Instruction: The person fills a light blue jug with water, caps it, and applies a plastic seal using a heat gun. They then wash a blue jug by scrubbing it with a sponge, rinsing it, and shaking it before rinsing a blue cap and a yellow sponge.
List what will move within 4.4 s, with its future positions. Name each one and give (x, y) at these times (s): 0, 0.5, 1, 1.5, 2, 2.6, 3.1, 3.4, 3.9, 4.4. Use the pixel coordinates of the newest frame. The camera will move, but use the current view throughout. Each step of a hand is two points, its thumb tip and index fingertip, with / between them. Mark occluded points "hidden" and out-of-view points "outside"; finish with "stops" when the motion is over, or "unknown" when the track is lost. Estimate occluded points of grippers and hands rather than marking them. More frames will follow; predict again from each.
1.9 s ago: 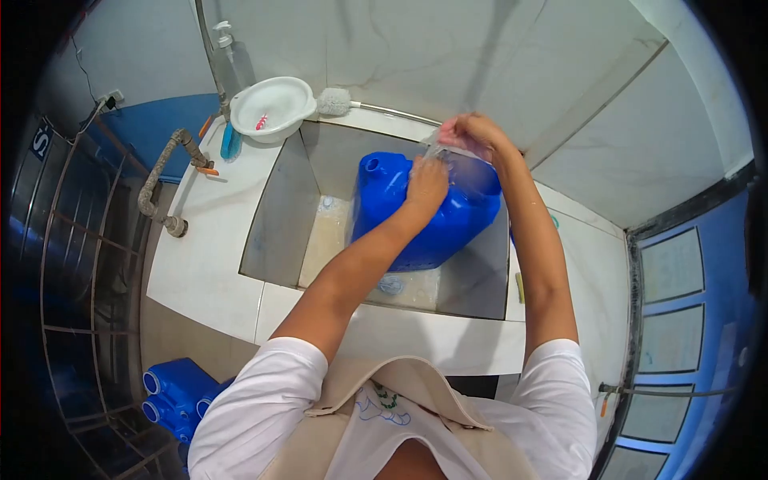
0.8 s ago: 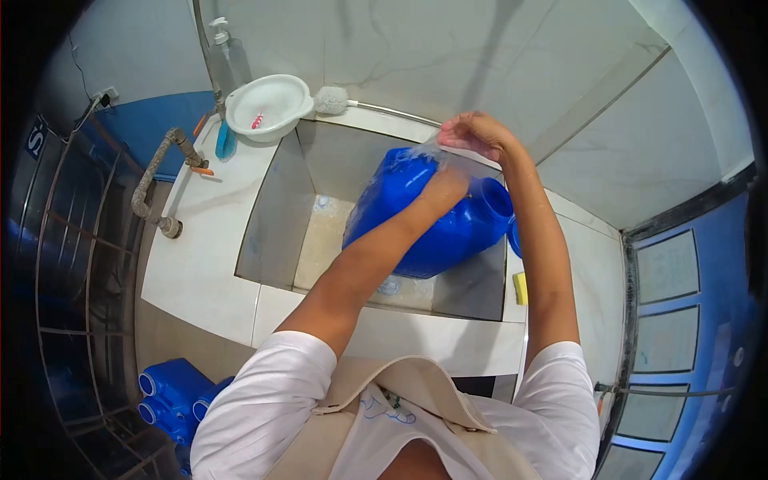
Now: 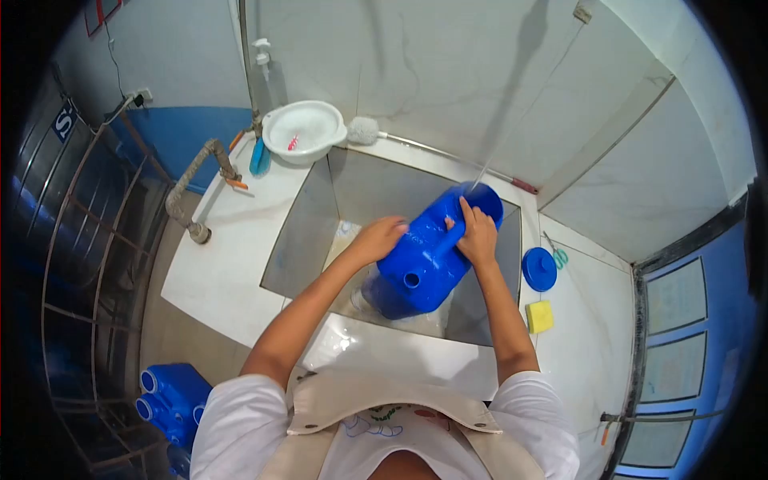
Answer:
large blue plastic jug: (430, 254) (423, 182) (403, 195) (395, 202) (377, 196) (385, 160) (384, 178) (383, 197) (486, 221) (425, 237)
left hand: (404, 227)/(404, 221) (321, 209)/(344, 214) (269, 219)/(291, 221) (265, 224)/(283, 226) (237, 212)/(257, 214) (228, 178)/(251, 182) (245, 199)/(260, 199) (233, 157)/(251, 153) (597, 211)/(570, 138) (359, 138)/(350, 131)
right hand: (454, 224)/(465, 200) (507, 104)/(522, 92) (486, 127)/(501, 136) (471, 132)/(488, 145) (467, 139)/(481, 147) (485, 118)/(495, 128) (471, 128)/(482, 137) (469, 197)/(470, 194) (445, 244)/(443, 238) (513, 247)/(516, 239)

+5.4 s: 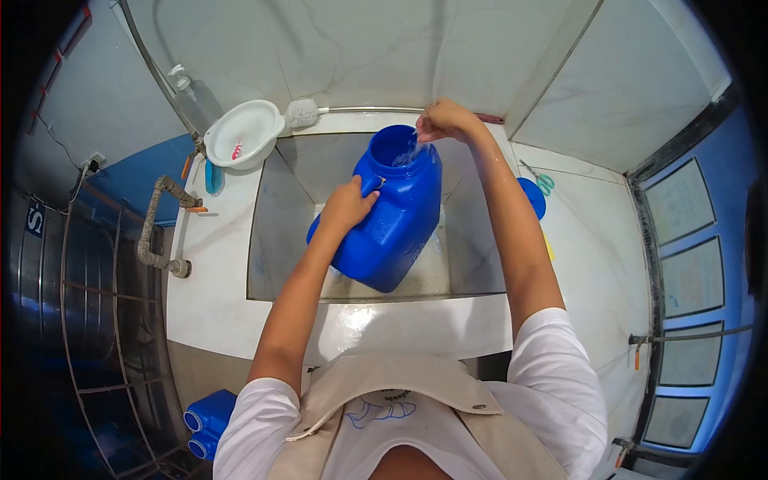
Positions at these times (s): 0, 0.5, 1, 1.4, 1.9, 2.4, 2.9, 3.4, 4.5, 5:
large blue plastic jug: (386, 214) (391, 212) (397, 216) (390, 223) (334, 145) (319, 158) (317, 181) (300, 174) (304, 132) (357, 159)
left hand: (376, 192)/(358, 187) (386, 173)/(370, 165) (412, 166)/(390, 162) (311, 203)/(318, 209) (255, 213)/(281, 209) (224, 235)/(245, 227) (221, 236)/(244, 228) (197, 242)/(223, 232) (187, 218)/(212, 207) (241, 97)/(244, 75)
right hand: (423, 120)/(418, 123) (411, 112)/(408, 120) (411, 141)/(413, 137) (398, 181)/(408, 150) (407, 34)/(419, 13) (415, 46)/(437, 45) (406, 68)/(427, 72) (391, 67)/(419, 74) (396, 37)/(419, 46) (436, 180)/(417, 176)

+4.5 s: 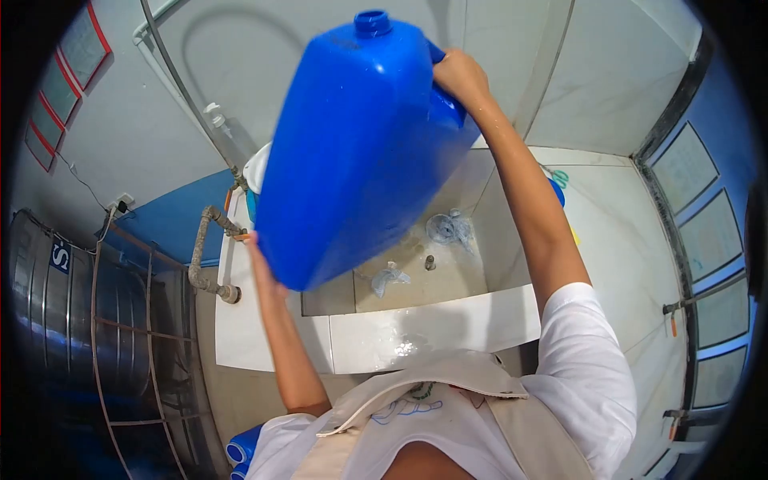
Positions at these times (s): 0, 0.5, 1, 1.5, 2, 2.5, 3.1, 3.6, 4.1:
large blue plastic jug: (358, 150) (402, 171) (461, 156) (474, 160) (479, 159) (476, 161) (473, 162) (462, 163) (424, 147)
orange valve handle: (240, 238) (240, 238) (240, 241) (226, 230) (229, 230) (230, 230) (234, 232) (239, 236) (244, 240)
left hand: (248, 234)/(269, 226) (328, 112)/(316, 98) (240, 232)/(238, 237) (212, 217)/(217, 218) (215, 217)/(220, 218) (216, 218)/(218, 220) (229, 217)/(210, 215) (257, 229)/(235, 223) (306, 199)/(291, 181)
right hand: (422, 65)/(439, 71) (466, 187)/(448, 186) (460, 210)/(442, 205) (467, 211)/(449, 205) (470, 211)/(451, 204) (470, 213)/(452, 205) (473, 213)/(454, 204) (470, 212)/(450, 201) (453, 199)/(433, 192)

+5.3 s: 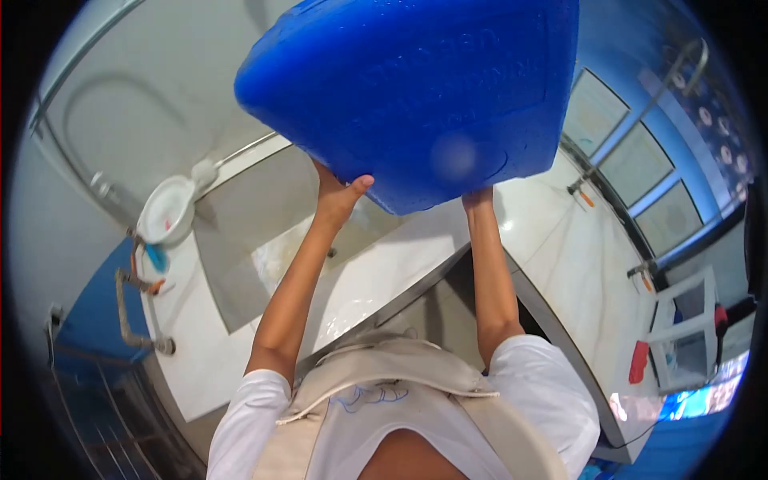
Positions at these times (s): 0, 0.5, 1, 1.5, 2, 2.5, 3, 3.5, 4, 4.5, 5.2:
large blue plastic jug: (420, 96) (586, 177) (651, 261) (648, 255) (656, 258) (658, 269) (659, 273) stops
left hand: (375, 185)/(325, 141) (573, 223)/(556, 196) (641, 291)/(647, 316) (632, 320)/(626, 278) (630, 321)/(626, 283) (630, 330)/(632, 295) (625, 327)/(633, 298) (608, 301)/(613, 282) (470, 161)/(467, 154) (399, 128)/(395, 123) (301, 140)/(304, 137)
right hand: (481, 153)/(470, 143) (638, 257)/(639, 250) (706, 239)/(701, 231) (677, 281)/(672, 275) (673, 289)/(669, 282) (676, 299)/(673, 293) (678, 300)/(675, 293) (678, 301)/(676, 295) (603, 319)/(598, 323) (453, 144)/(452, 148) (366, 135)/(383, 115)

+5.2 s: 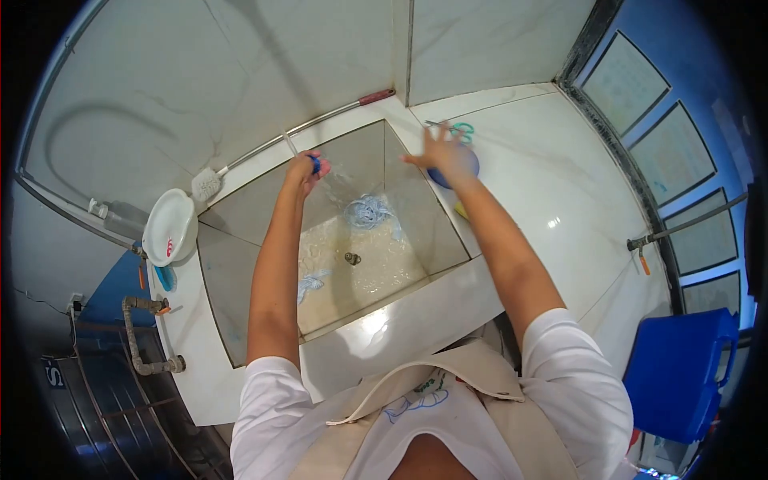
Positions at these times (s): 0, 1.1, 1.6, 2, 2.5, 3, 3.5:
large round blue cap: (456, 168) (301, 179) (415, 206) (468, 209) (423, 172) (431, 191) hidden
translucent round cap liner: hidden hidden (405, 199) (463, 204) (357, 161) (302, 140) (375, 178)
small blue cap: (316, 164) hidden hidden hidden (332, 139) hidden hidden
left hand: (311, 155)/(316, 152) (306, 167)/(301, 158) (419, 187)/(424, 176) (478, 187)/(488, 176) (351, 153)/(340, 153) (316, 156)/(308, 143) (379, 189)/(373, 186)
right hand: (396, 158)/(422, 126) (268, 140)/(273, 145) (420, 164)/(407, 170) (483, 171)/(471, 162) (450, 157)/(446, 139) (456, 177)/(454, 170) (507, 204)/(504, 174)

